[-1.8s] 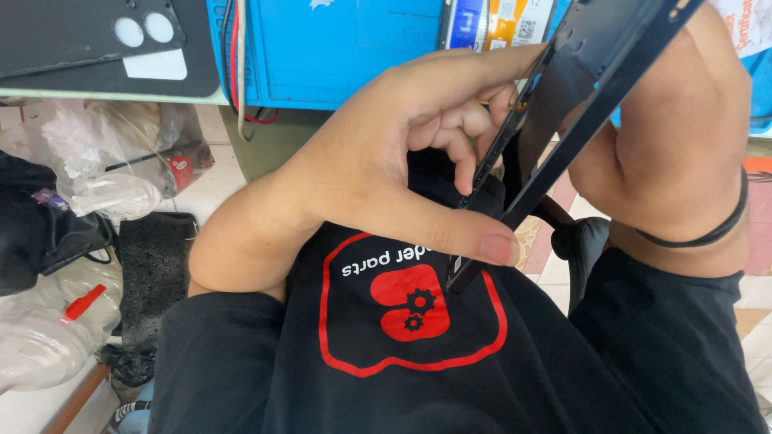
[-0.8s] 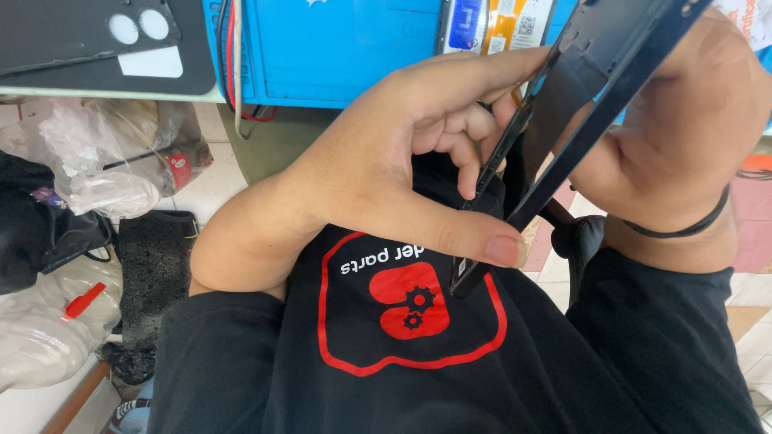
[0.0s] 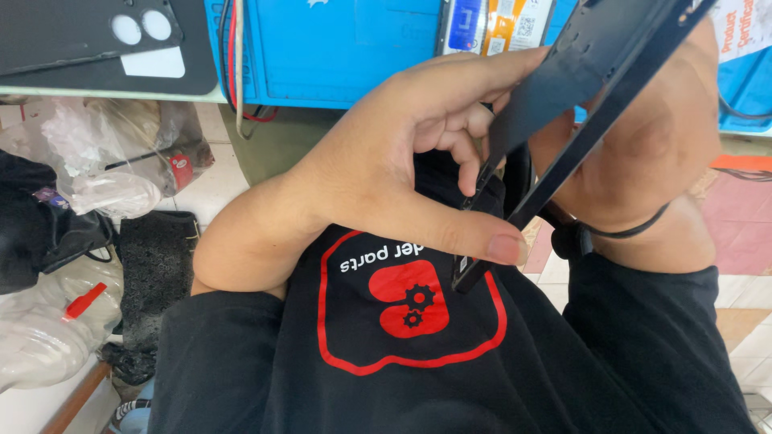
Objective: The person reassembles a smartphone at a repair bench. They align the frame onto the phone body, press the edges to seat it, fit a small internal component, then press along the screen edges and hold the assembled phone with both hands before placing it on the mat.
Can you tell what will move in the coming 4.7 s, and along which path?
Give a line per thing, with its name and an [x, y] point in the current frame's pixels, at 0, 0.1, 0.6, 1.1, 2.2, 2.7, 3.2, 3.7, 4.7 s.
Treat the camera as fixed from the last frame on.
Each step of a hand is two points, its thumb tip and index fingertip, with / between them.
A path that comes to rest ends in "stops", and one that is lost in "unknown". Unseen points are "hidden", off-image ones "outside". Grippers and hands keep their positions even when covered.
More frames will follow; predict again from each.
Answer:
dark blue phone frame: [572, 106] [580, 100] [587, 96] [574, 76] [533, 95] [473, 76] [469, 62] [473, 71] [453, 60]
left hand: [498, 257]/[539, 63] [497, 258]/[541, 58] [512, 286]/[552, 57] [519, 288]/[568, 52] [504, 277]/[542, 40] [484, 279]/[512, 66] [475, 257]/[472, 56] [490, 254]/[500, 59] [439, 255]/[469, 75]
right hand: [534, 89]/[574, 65] [533, 96]/[565, 68] [540, 107]/[655, 35] [566, 81]/outside [541, 73]/[652, 16] [523, 52]/outside [506, 42]/outside [522, 45]/outside [490, 47]/outside

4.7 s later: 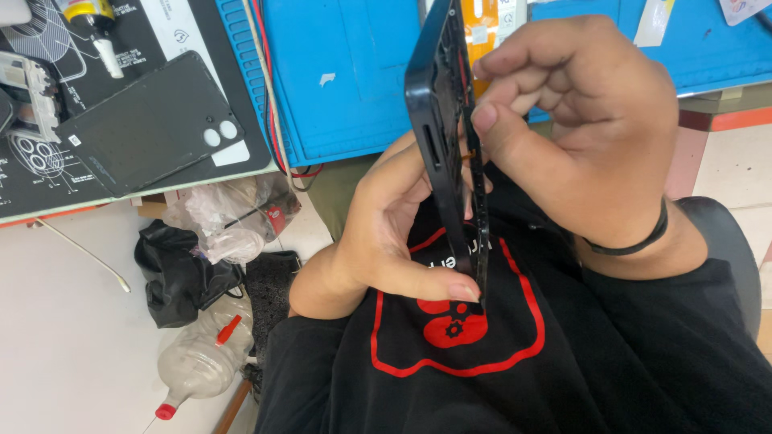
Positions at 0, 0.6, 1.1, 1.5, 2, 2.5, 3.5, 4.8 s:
dark blue phone frame: [449, 133] [409, 122] [405, 131] [420, 137] [449, 129] [445, 124] [423, 58] outside
left hand: [471, 300]/[469, 139] [436, 270]/[428, 138] [437, 274]/[414, 111] [450, 278]/[408, 120] [464, 282]/[434, 132] [468, 266]/[442, 140] [425, 115]/[362, 8] [406, 21]/outside
right hand: [483, 112]/[508, 66] [448, 156]/[463, 119] [441, 154]/[477, 105] [483, 131]/[503, 91] [480, 128]/[497, 87] [474, 129]/[486, 101] [432, 35]/[434, 3] outside

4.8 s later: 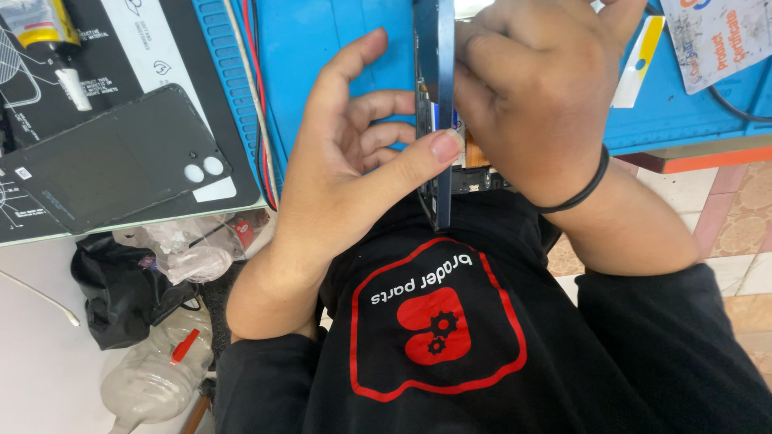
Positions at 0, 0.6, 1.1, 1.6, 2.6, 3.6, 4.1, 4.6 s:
dark blue phone frame: [439, 90] [438, 86] [446, 115] [444, 133] [437, 122] [412, 105] [413, 104] [412, 117]
left hand: [445, 148]/[380, 34] [447, 146]/[379, 32] [453, 169]/[393, 58] [447, 185]/[388, 74] [440, 175]/[385, 65] [418, 165]/[359, 45] [416, 165]/[357, 47] [416, 170]/[363, 55]
right hand: [489, 74]/[487, 79] [486, 78]/[476, 59] [488, 95]/[487, 85] [525, 121]/[527, 97] [514, 122]/[518, 82] [509, 94]/[508, 50] [516, 89]/[515, 46] [516, 91]/[514, 48]

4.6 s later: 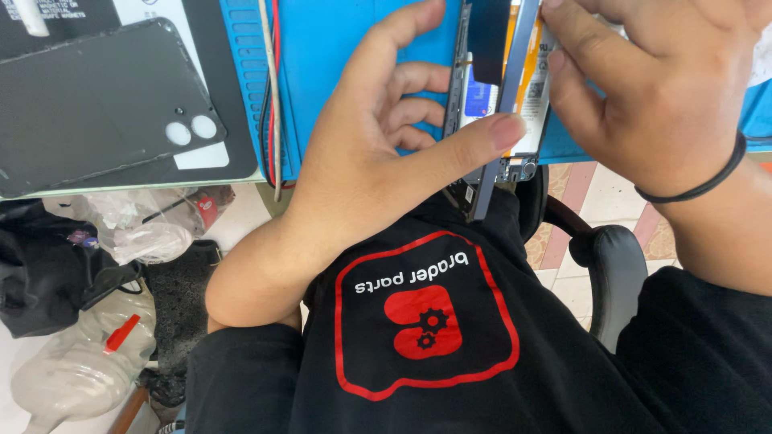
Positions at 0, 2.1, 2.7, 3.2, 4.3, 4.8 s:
dark blue phone frame: [498, 82] [521, 116] [513, 107] [520, 96] [508, 152] [509, 151]
left hand: [504, 143]/[439, 4] [524, 169]/[473, 47] [517, 163]/[459, 38] [524, 156]/[465, 27] [517, 200]/[460, 82] [517, 200]/[461, 81]
right hand: [588, 71]/[601, 22] [770, 79]/outside [636, 96]/[592, 61] [640, 89]/[590, 44] [600, 106]/[553, 90] [572, 127]/[567, 103]

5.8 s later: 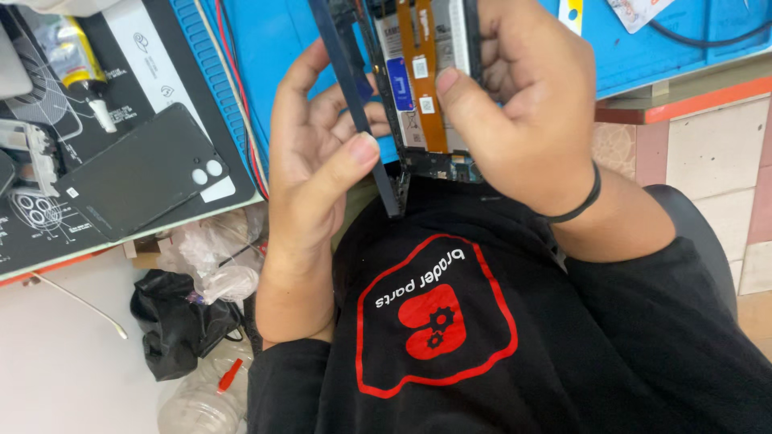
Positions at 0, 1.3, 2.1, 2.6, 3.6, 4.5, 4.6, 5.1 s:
dark blue phone frame: [358, 84] [394, 83] [387, 58] [342, 39] [381, 45] [428, 43] [436, 55] [456, 96]
smartphone body with screen and battery: [422, 75] [436, 86] [426, 51] [376, 36] [389, 53] [423, 64] [430, 77] [455, 117]
left hand: [368, 143]/[333, 51] [421, 163]/[350, 36] [437, 141]/[354, 39] [354, 72]/outside [366, 83]/outside [391, 113]/[367, 6] [395, 125]/[378, 16] [393, 158]/[395, 73]
right hand: [454, 75]/[453, 43] [456, 93]/[472, 62] [426, 109]/[411, 25] [420, 89]/[434, 48] [414, 98]/[481, 90] [487, 48]/[528, 45] [512, 28]/[553, 23] [539, 114]/[595, 69]

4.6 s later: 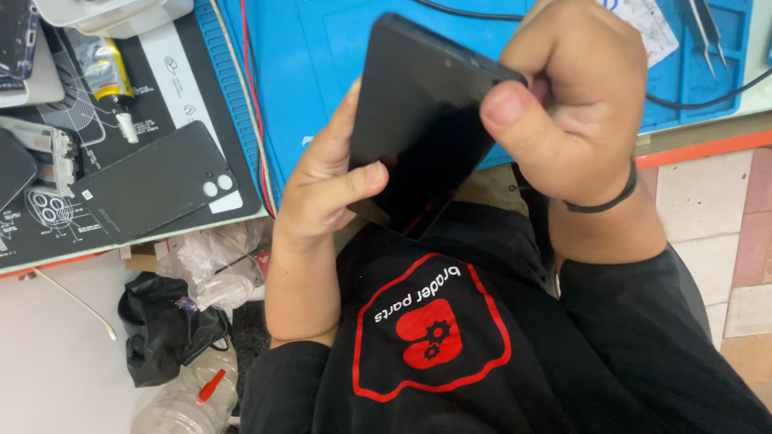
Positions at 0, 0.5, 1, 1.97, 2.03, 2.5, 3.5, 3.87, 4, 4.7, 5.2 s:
dark blue phone frame: [425, 121] [441, 156] [446, 187] [403, 113] [397, 103] [393, 117] [359, 105] [339, 99] [345, 97] [362, 62] [360, 39]
smartphone body with screen and battery: [425, 123] [441, 164] [447, 203] [403, 113] [397, 103] [393, 117] [359, 105] [339, 99] [345, 97] [362, 62] [360, 39]
left hand: [385, 175]/[376, 81] [383, 201]/[389, 127] [391, 228]/[423, 170] [369, 172]/[341, 84] [368, 163]/[335, 75] [369, 164]/[333, 79] [347, 152]/[305, 80] [332, 146]/[280, 80] [340, 140]/[281, 76] [353, 93]/[300, 34] [351, 78]/[298, 21]
right hand: [488, 110]/[526, 105] [509, 184]/[558, 150] [493, 208]/[556, 169] [436, 139]/[501, 123] [421, 128]/[492, 124] [409, 123]/[479, 125] [382, 166]/[442, 156] [392, 151]/[411, 95] [406, 143]/[418, 95] [416, 97]/[431, 60] [417, 91]/[427, 42]

